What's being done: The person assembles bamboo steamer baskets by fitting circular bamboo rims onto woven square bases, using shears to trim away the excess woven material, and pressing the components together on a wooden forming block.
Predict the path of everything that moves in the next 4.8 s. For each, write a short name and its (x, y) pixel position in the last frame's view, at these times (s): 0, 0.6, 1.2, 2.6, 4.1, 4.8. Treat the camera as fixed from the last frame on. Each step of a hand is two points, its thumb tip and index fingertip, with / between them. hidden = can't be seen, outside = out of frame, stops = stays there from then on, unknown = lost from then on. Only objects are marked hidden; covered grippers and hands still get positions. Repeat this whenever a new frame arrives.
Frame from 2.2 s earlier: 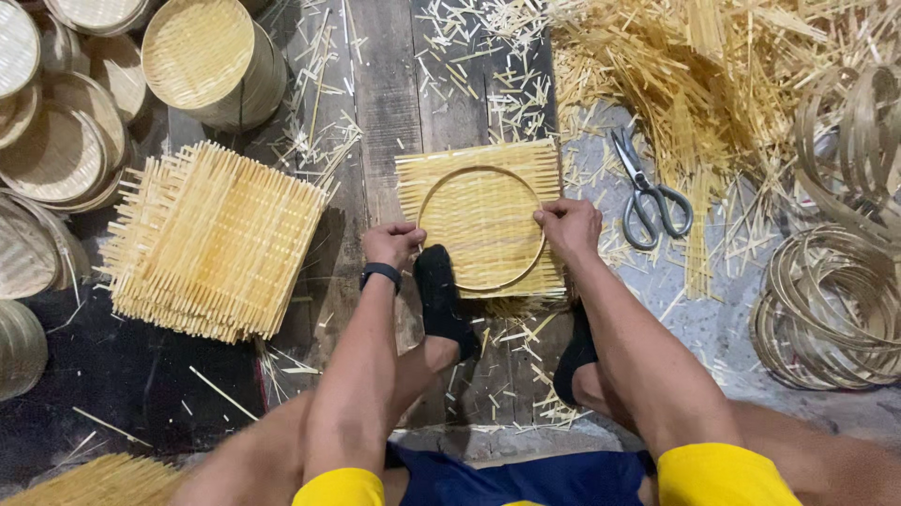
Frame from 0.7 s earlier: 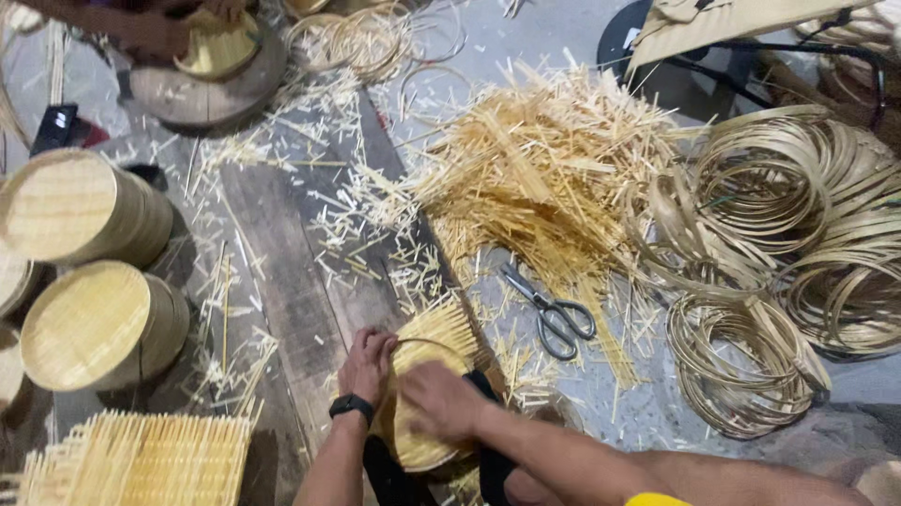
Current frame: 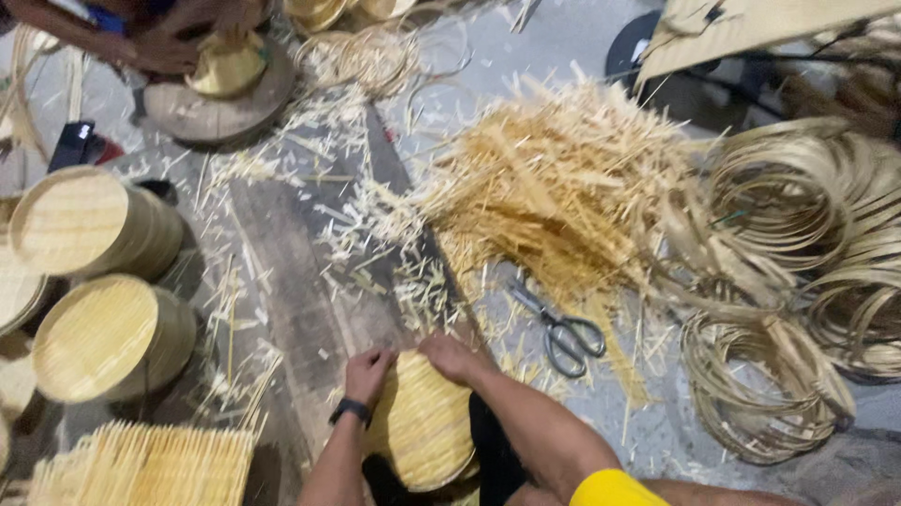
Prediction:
metal shears with dark handles: (555, 326) (555, 326) (524, 324) (486, 375) (471, 368) (454, 370)
woven bamboo mat: (420, 419) (429, 408) (400, 434) (424, 438) (422, 435) (416, 436)
circular bamboo rim: (420, 420) (429, 407) (396, 439) (423, 435) stops
round wooden forming block: hidden (436, 440) (396, 432) (424, 428) stops
left hand: (394, 351)/(390, 362) (407, 416)/(390, 395) (439, 429)/(369, 406) (448, 441)/(379, 405) (451, 461)/(414, 393) (450, 422)/(394, 394)
right hand: (421, 337)/(428, 343) (568, 314)/(594, 310) (550, 370)/(559, 341) (496, 384)/(509, 366) (493, 376)/(506, 360) (485, 379)/(495, 355)

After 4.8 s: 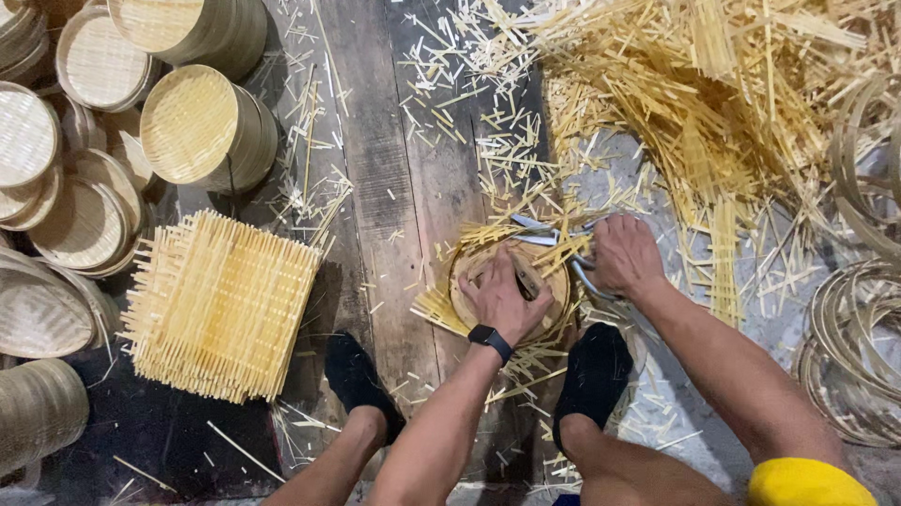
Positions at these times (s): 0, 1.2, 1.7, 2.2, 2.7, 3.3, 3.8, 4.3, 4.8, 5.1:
metal shears with dark handles: (566, 242) (560, 249) (571, 249) (576, 255) (579, 257) (621, 237) (674, 284) (651, 246) stops
woven bamboo mat: (507, 288) (501, 288) (505, 290) (504, 293) (502, 295) (500, 297) (499, 294) (509, 311) stops
circular bamboo rim: (508, 288) (500, 290) (504, 292) (503, 294) (501, 296) (498, 298) (499, 295) (502, 309) (516, 314) (511, 313)
round wooden forming block: (512, 284) (502, 286) (510, 288) (508, 291) (507, 294) (505, 297) (505, 296) (504, 314) stops
left hand: (546, 289)/(497, 243) (528, 286)/(484, 251) (535, 314)/(517, 253) (526, 321)/(526, 265) (500, 312)/(523, 267) (500, 320)/(526, 280) (507, 320)/(522, 271) (485, 252)/(479, 249) (512, 254)/(500, 249) (456, 272)/(453, 279)
right hand: (598, 262)/(620, 242) (590, 264)/(615, 243) (611, 264)/(619, 248) (603, 268)/(618, 252) (601, 270)/(627, 262) (625, 250)/(638, 247) (657, 288)/(671, 293) (620, 286)/(631, 266) (566, 291)/(572, 293) (564, 307)/(575, 313)

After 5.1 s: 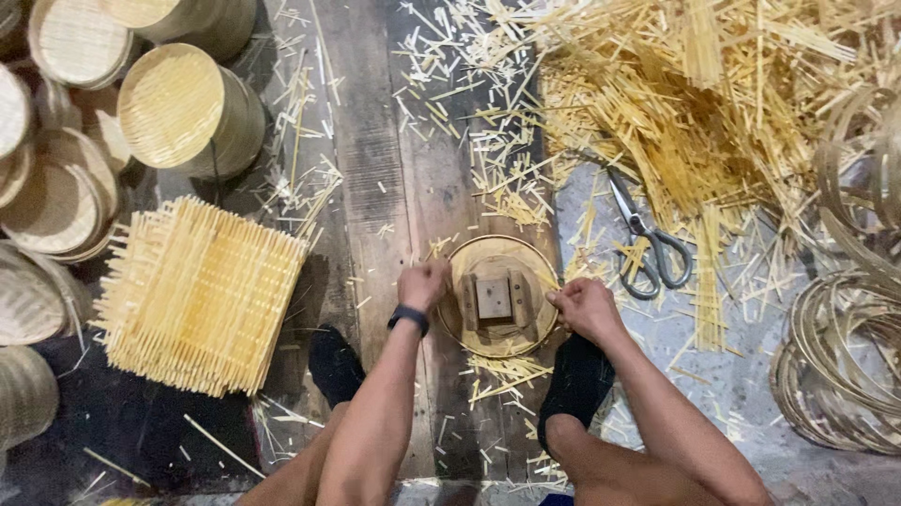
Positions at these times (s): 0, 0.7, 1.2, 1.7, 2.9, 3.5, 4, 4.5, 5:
woven bamboo mat: (497, 297) (498, 282) (489, 267) (513, 260) outside stops
circular bamboo rim: (497, 297) (501, 280) (492, 264) (517, 257) outside stops
round wooden forming block: (496, 298) (495, 279) (493, 280) (527, 300) (491, 281) (455, 288) (455, 288) hidden hidden
woven bamboo mat: (206, 294) (206, 294) (206, 294) (206, 294) (206, 294) (182, 320) (313, 270) (474, 279) (493, 277)
woven bamboo mat: hidden hidden hidden hidden hidden hidden (187, 264) (328, 224) (328, 224)
left hand: (443, 257)/(441, 265) (466, 324)/(464, 319) (454, 313)/(455, 306) (473, 270)/(476, 249) (453, 267)/(452, 258) (273, 321)/(249, 306) (387, 318)/(395, 307) (443, 303)/(418, 284) (433, 290)/(429, 284)
right hand: (551, 291)/(562, 297) (549, 311)/(552, 317) (531, 304)/(555, 284) (525, 304)/(543, 257) (561, 264)/(536, 264) (536, 290)/(530, 299) (561, 258)/(541, 268) (534, 273)/(536, 265) (560, 278)/(574, 273)

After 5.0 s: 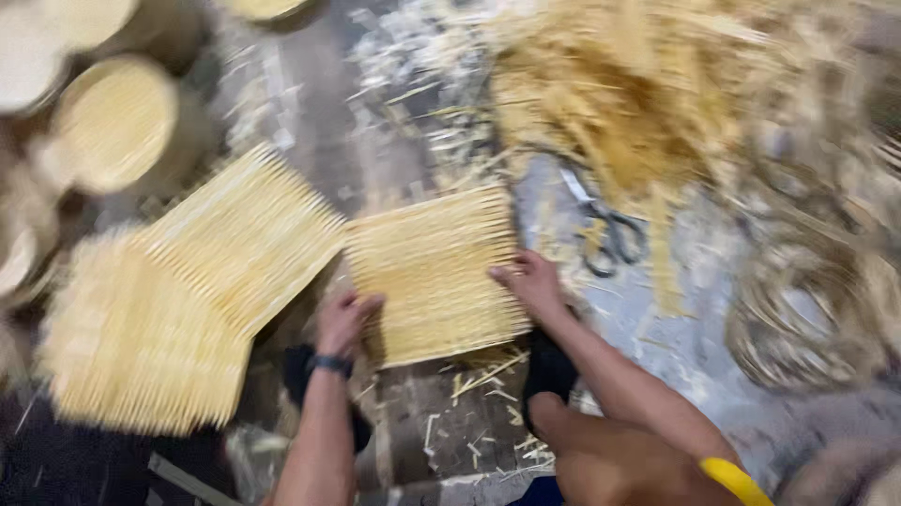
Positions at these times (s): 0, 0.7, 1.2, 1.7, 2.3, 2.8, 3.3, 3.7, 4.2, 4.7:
circular bamboo rim: hidden (864, 209) (826, 246) (506, 304) (493, 332) (514, 364) (437, 280) (426, 279) (446, 301) (436, 273)
tangled bunch of bamboo rims: (795, 190) (825, 164) (764, 125) stops
left hand: (376, 300)/(371, 294) (352, 305)/(338, 300) (350, 277)/(327, 269) (415, 225)/(440, 226) (385, 272)/(408, 287) (379, 238)/(413, 296) (337, 240)/(351, 259) (323, 238)/(335, 262) (368, 251)/(371, 278) (330, 253)/(361, 255)
right hand: (499, 270)/(511, 264) (862, 252)/(855, 247) (762, 333)/(748, 320) (588, 302)/(590, 255) (470, 239)/(471, 228) (421, 287)/(416, 280) (505, 184)/(493, 213) (499, 192)/(492, 234) (482, 207)/(503, 232) (497, 198)/(484, 213)

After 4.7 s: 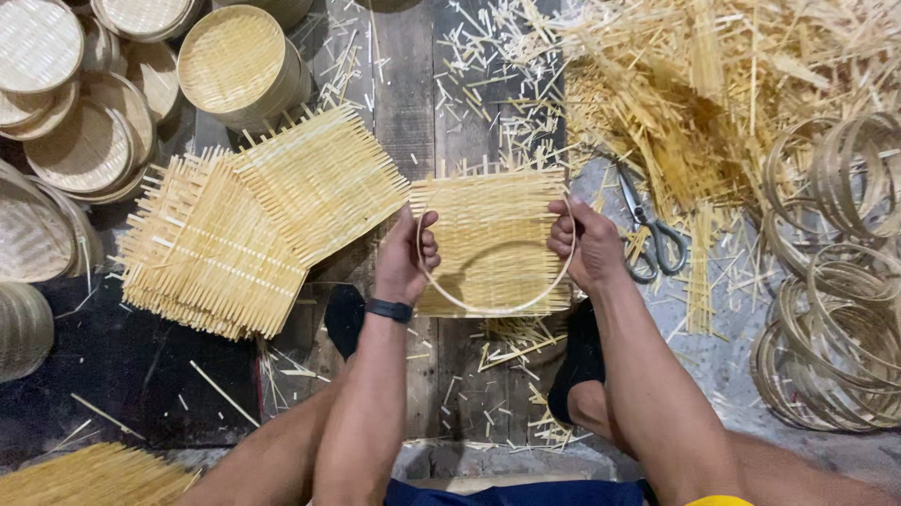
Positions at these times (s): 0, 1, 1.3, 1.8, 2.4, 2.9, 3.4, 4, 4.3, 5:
woven bamboo mat: (490, 242) (490, 242) (490, 242) (490, 242) (490, 227) (479, 237) (478, 241) (474, 241) (478, 241) (493, 213)
circular bamboo rim: (496, 253) (484, 243) (484, 244) (481, 248) (490, 244) (479, 243) (478, 245) (474, 246) (478, 245) (490, 214)
left hand: (401, 211)/(427, 221) (425, 246)/(420, 237) (427, 249)/(420, 242) (424, 249)/(417, 243) (476, 192)/(478, 187) (474, 181)/(472, 186) (480, 178)/(469, 193) (474, 177)/(464, 188) (451, 188)/(446, 208) (477, 206)/(462, 191)
right hand: (574, 195)/(555, 207) (540, 233)/(546, 227) (542, 235)/(549, 228) (542, 235)/(548, 232) (445, 300)/(447, 260) (492, 185)/(503, 184) (501, 186)/(521, 185) (509, 180)/(509, 214) (511, 185)/(512, 203) (719, 194)/(738, 200)

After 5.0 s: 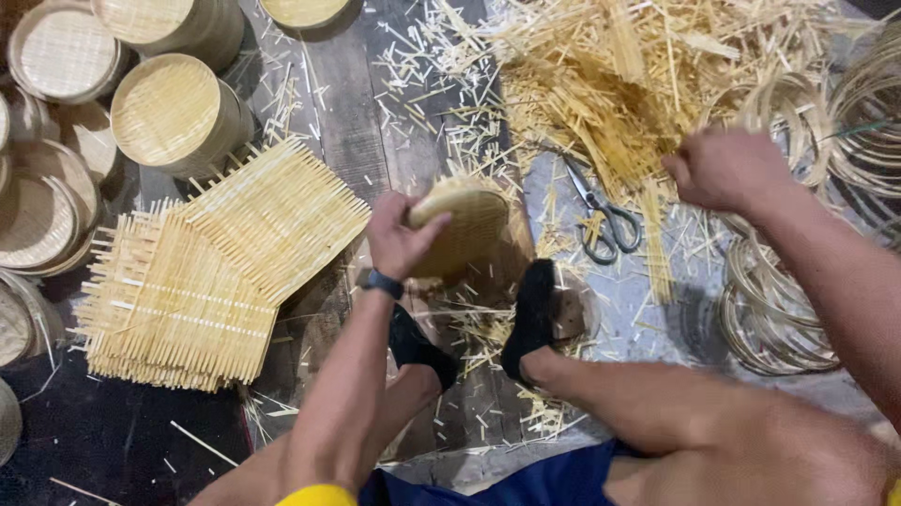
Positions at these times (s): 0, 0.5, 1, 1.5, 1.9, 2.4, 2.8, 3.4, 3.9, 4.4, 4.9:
metal shears with dark handles: (594, 205) (594, 205) (590, 199) (589, 236) (527, 253) (570, 264) (552, 243) (537, 231) (542, 228) (534, 228) (524, 226)
round wooden forming block: (465, 242) (467, 267) (460, 248) (467, 249) (465, 251) (468, 252) (474, 250) (478, 252) (476, 253) (479, 258) (481, 259)
woven bamboo mat: (458, 228) (468, 263) (458, 246) (464, 246) (461, 250) (465, 250) (472, 247) (475, 250) (472, 251) (473, 257) (478, 257)
circular bamboo rim: (458, 228) (467, 267) (459, 251) (466, 251) (464, 253) (466, 254) (473, 250) (475, 252) (471, 253) (472, 259) (477, 259)
left hand: (443, 223)/(427, 211) (465, 313)/(451, 288) (477, 261)/(453, 217) (485, 253)/(458, 212) (489, 258)/(453, 218) (487, 258)/(438, 220) (491, 266)/(456, 212) (484, 279)/(480, 212) (496, 281)/(477, 223) (491, 286)/(492, 244) (496, 289)/(504, 272)
right hand: (665, 174)/(684, 177) (602, 250)/(608, 226) (605, 210)/(623, 195) (589, 270)/(591, 258) (516, 259)/(525, 272) (559, 277)/(576, 267) (552, 255)/(571, 241) (552, 240)/(569, 231) (547, 243)/(572, 232) (547, 238)/(570, 223) (546, 235)/(564, 218)

